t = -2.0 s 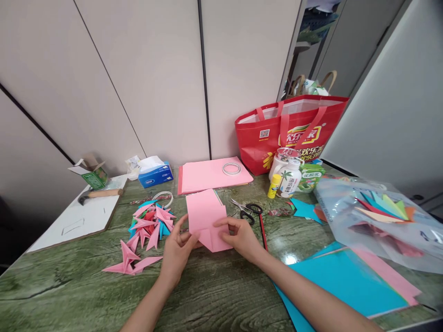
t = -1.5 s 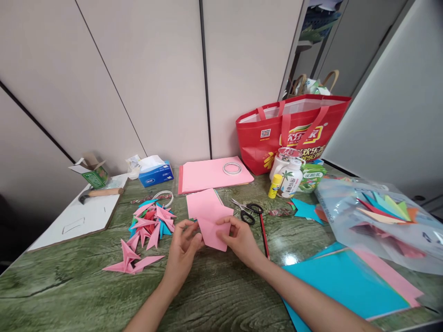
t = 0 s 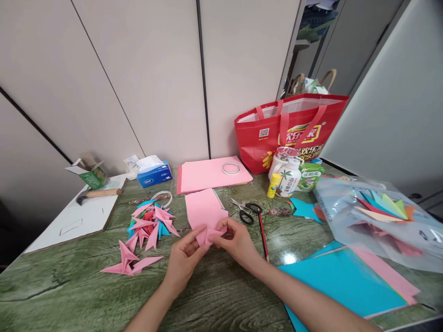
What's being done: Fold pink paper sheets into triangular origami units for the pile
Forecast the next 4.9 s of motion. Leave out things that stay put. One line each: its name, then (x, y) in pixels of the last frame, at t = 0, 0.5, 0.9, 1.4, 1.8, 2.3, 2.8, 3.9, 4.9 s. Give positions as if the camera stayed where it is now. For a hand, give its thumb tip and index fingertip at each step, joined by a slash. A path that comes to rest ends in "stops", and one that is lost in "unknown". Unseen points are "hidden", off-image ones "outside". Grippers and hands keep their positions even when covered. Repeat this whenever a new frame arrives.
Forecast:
right hand: (211, 238)/(218, 235) (210, 237)/(219, 234) (210, 236)/(218, 233) (210, 235)/(216, 234) (210, 237)/(222, 226) (209, 246)/(221, 209) (218, 235)/(217, 208) (217, 233)/(210, 231) (210, 239)/(218, 234)

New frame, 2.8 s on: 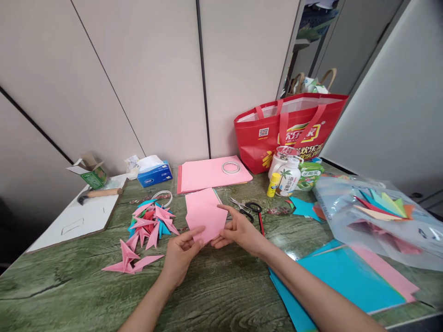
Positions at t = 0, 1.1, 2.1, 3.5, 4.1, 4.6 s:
left hand: (206, 241)/(205, 228) (196, 232)/(196, 218) (205, 240)/(202, 221) unknown
right hand: (218, 233)/(217, 208) (217, 232)/(210, 230) (210, 238)/(218, 233) (210, 236)/(215, 235) (212, 242)/(213, 231) (216, 234)/(222, 224)

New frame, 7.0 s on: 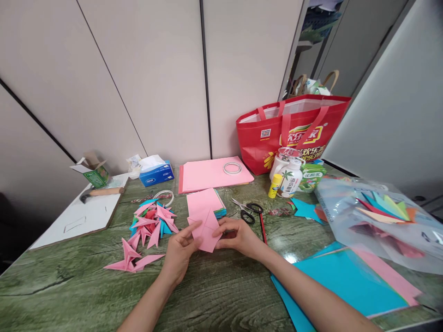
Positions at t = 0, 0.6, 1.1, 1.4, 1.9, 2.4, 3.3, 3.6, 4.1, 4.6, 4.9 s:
left hand: (205, 239)/(202, 222) (205, 241)/(204, 223) (203, 236)/(205, 223) (210, 244)/(207, 222) (209, 241)/(206, 222) (203, 237)/(205, 222) (209, 242)/(208, 230) (209, 241)/(207, 228) (208, 241)/(206, 227) (212, 245)/(211, 231) (208, 241)/(206, 230)
right hand: (215, 248)/(212, 237) (216, 257)/(212, 244) (213, 236)/(216, 235) (214, 236)/(219, 233) (212, 241)/(216, 231) (214, 238)/(212, 233) (213, 237)/(214, 235) (213, 236)/(220, 230) (217, 234)/(219, 219) (216, 243)/(217, 215) (215, 241)/(217, 216)

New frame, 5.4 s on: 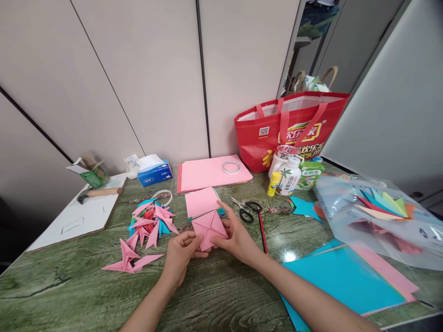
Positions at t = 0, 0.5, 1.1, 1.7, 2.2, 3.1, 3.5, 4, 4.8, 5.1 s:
left hand: (206, 237)/(205, 238) (208, 238)/(208, 244) (211, 240)/(205, 249) (211, 242)/(210, 248) (213, 242)/(207, 252) (210, 243)/(209, 253) (204, 235)/(200, 253) (200, 237)/(198, 256) (213, 244)/(209, 264) (214, 243)/(208, 261)
right hand: (214, 241)/(216, 207) (212, 240)/(208, 227) (212, 243)/(207, 230) (212, 244)/(208, 230) (210, 236)/(210, 229) (211, 238)/(211, 230) (211, 240)/(212, 231) (210, 242)/(210, 233) (212, 235)/(213, 227) (212, 234)/(212, 227)

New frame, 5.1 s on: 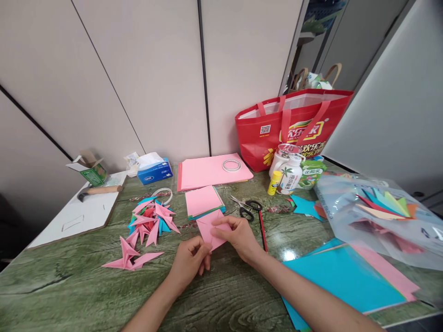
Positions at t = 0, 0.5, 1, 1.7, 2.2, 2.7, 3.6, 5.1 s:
pink origami paper: (213, 230) (202, 229) (198, 234) (198, 237) (210, 254) (205, 244) (209, 231) (205, 226)
left hand: (213, 242)/(208, 259) (206, 236)/(206, 234) (201, 232)/(204, 228) (205, 236)/(205, 233) (219, 248)/(223, 254) (209, 238)/(215, 244) (203, 236)/(206, 224) (202, 234)/(204, 223)
right hand: (212, 233)/(212, 225) (213, 231)/(211, 224) (212, 231)/(211, 225) (209, 234)/(216, 242) (215, 227)/(223, 241) (211, 231)/(209, 232) (213, 237)/(210, 232) (213, 232)/(212, 235)

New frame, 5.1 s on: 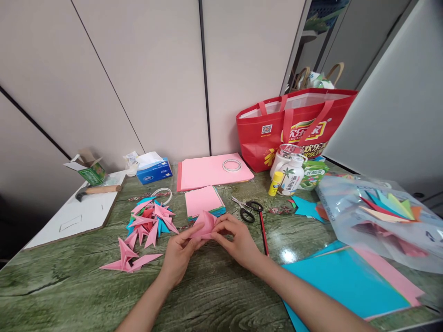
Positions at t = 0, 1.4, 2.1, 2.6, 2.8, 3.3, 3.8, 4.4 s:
left hand: (203, 236)/(204, 225) (201, 236)/(201, 224) (202, 236)/(202, 226) (200, 235)/(202, 226) (200, 236)/(202, 226) (201, 235)/(199, 217) (202, 237)/(201, 218) (207, 242)/(204, 233)
right hand: (213, 234)/(213, 237) (211, 236)/(213, 232) (213, 238)/(209, 233) (214, 238)/(210, 233) (214, 237)/(210, 233) (215, 237)/(211, 233) (216, 237)/(212, 234) (214, 244)/(210, 238)

